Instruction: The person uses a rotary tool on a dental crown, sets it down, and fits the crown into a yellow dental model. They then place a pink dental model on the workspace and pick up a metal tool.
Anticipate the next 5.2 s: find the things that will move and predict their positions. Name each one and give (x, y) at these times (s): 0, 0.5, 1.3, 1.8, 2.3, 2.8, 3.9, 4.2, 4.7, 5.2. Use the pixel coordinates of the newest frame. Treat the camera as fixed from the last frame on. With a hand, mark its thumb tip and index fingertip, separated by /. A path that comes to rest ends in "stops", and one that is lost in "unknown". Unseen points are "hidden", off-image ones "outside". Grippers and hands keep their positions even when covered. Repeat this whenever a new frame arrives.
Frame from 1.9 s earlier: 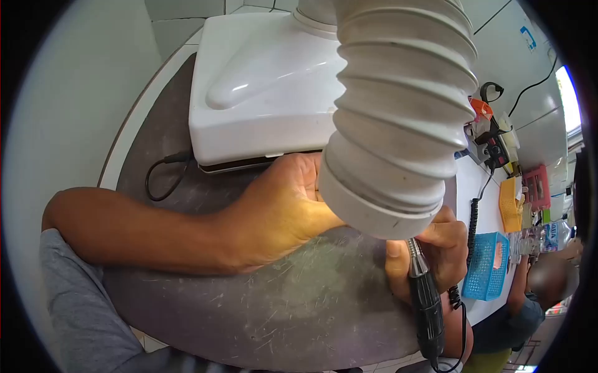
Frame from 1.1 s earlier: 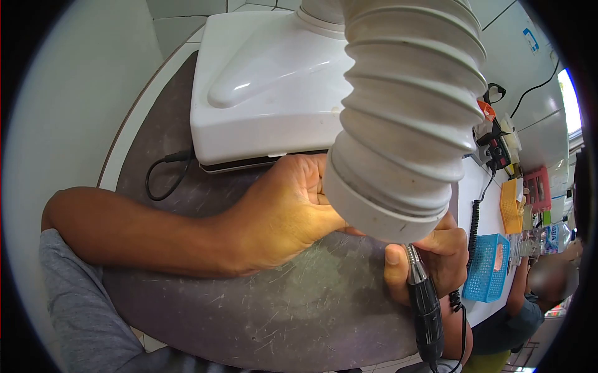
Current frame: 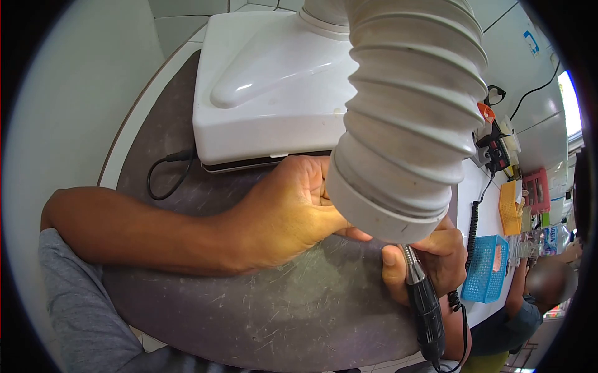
left hand: (377, 216)/(384, 196) (377, 219)/(388, 196) (375, 222)/(387, 201) (375, 214)/(381, 202) (380, 214)/(386, 207) (376, 213)/(381, 202) (378, 218)/(389, 193) (380, 223)/(389, 190) (383, 224)/(390, 194) (386, 230)/(402, 187)

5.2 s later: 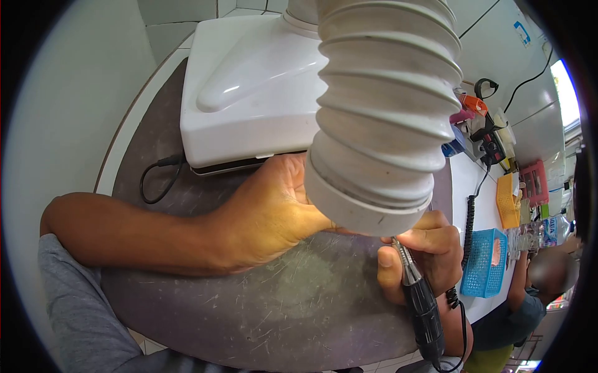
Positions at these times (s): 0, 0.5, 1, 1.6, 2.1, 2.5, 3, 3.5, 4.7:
left hand: (366, 226)/(385, 182) (367, 222)/(373, 189) (367, 220)/(372, 191) (365, 217)/(371, 192) (371, 218)/(378, 185) (355, 208)/(369, 177) (359, 197)/(369, 181) (359, 208)/(368, 203) (362, 204)/(368, 199)

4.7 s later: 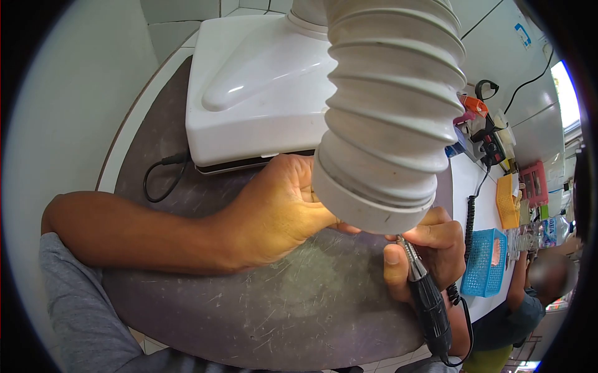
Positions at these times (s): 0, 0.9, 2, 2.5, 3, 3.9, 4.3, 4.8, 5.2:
black rotary handpiece: (429, 301) (433, 302) (475, 245) (450, 232) stops
left hand: (368, 203)/(373, 198) (370, 216)/(378, 190) (378, 256)/(373, 242) (364, 269)/(360, 253) (359, 257)/(351, 248) (364, 247)/(388, 216) (369, 247)/(381, 219) (337, 211)/(377, 149) (336, 210)/(390, 146)
right hand: (380, 246)/(408, 228) (380, 253)/(409, 233) (463, 255)/(458, 249) (444, 244)/(458, 233) (457, 249)/(470, 239) (381, 250)/(379, 239) (379, 249)/(376, 238) (387, 245)/(383, 235) (408, 246)/(413, 229)

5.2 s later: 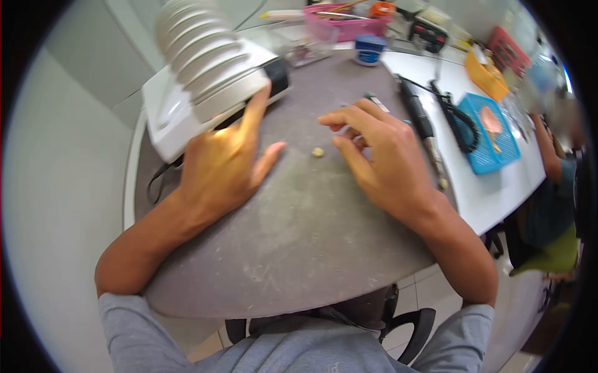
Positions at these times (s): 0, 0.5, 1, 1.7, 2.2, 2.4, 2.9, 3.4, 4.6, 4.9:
small ivory dental crown: (318, 152) (318, 152) (318, 152) (318, 152) (318, 152) (318, 152) (318, 152) hidden (333, 132) (332, 123)
yellow dental model: hidden (491, 136) (487, 135) (316, 153) (274, 152) (270, 156) (283, 147) (288, 156) (300, 150) (305, 148)
left hand: (272, 147)/(262, 79) (260, 158)/(268, 161) (291, 167)/(307, 124) (270, 126)/(304, 125) (256, 123)/(285, 119) (258, 124)/(286, 122) (257, 127)/(286, 118) (255, 129)/(281, 116) (281, 150)/(281, 113) (288, 158)/(291, 119)
right hand: (339, 138)/(335, 123) (515, 119)/(512, 115) (497, 147)/(501, 141) (338, 134)/(336, 119) (314, 162)/(319, 150) (320, 158)/(324, 152) (346, 125)/(340, 113) (334, 149)/(320, 139) (343, 128)/(341, 116) (333, 129)/(331, 117)

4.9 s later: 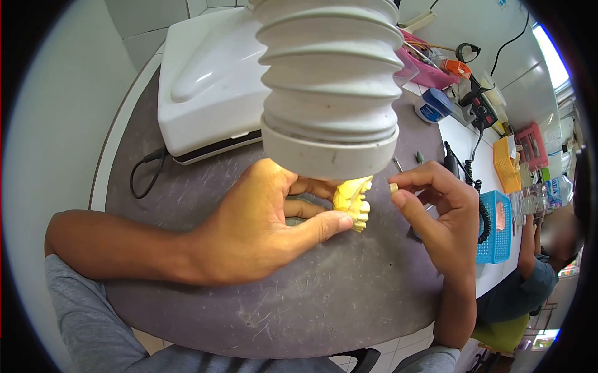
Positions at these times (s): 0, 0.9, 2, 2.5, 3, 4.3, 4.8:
small ivory dental crown: (393, 187) hidden hidden hidden hidden hidden (362, 217)
yellow dental model: (352, 200) (360, 211) (359, 215) (358, 217) (358, 224) (369, 203) (369, 215)
left hand: (347, 223)/(361, 169) (351, 237)/(368, 181) (351, 240)/(368, 184) (349, 241)/(367, 188) (347, 254)/(371, 193) (348, 220)/(360, 187) (348, 226)/(358, 201)
right hand: (394, 197)/(397, 182) (375, 213)/(367, 208) (376, 212)/(370, 211) (376, 214)/(371, 211) (370, 224)/(371, 226) (390, 213)/(392, 159) (372, 231)/(378, 175)

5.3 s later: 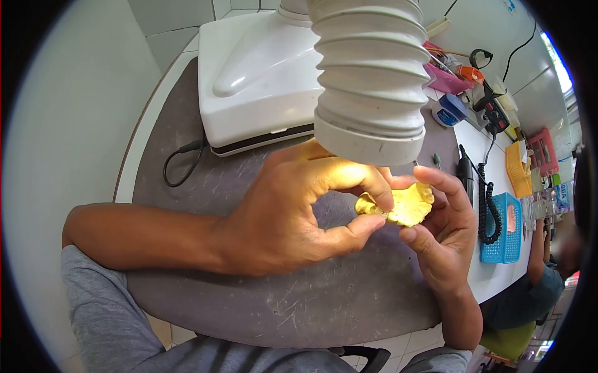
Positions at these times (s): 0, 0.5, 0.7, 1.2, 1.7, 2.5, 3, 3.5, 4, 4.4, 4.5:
small ivory dental crown: (385, 212) (381, 216) (380, 220) (386, 221) (385, 222) (386, 222) (392, 218) (398, 219) (394, 223) (393, 230) (392, 230)
yellow dental model: (402, 206) (398, 209) (402, 210) (405, 212) (405, 212) (404, 212) (402, 210) (395, 216) (392, 216) (392, 221) (392, 221)
left hand: (369, 218)/(382, 203) (372, 229)/(383, 202) (372, 231)/(382, 214) (372, 232)/(394, 211) (374, 235)/(386, 214) (373, 236)/(385, 219) (376, 233)/(395, 191) (375, 229)/(391, 183) (377, 234)/(391, 204) (377, 238)/(388, 214) (376, 238)/(388, 214)
right hand: (399, 235)/(415, 169) (402, 232)/(411, 174) (405, 235)/(412, 176) (409, 236)/(419, 176) (407, 239)/(417, 178) (410, 239)/(420, 177) (417, 234)/(416, 172) (407, 231)/(416, 197) (388, 238)/(408, 213) (386, 240)/(407, 217) (387, 239)/(407, 218)

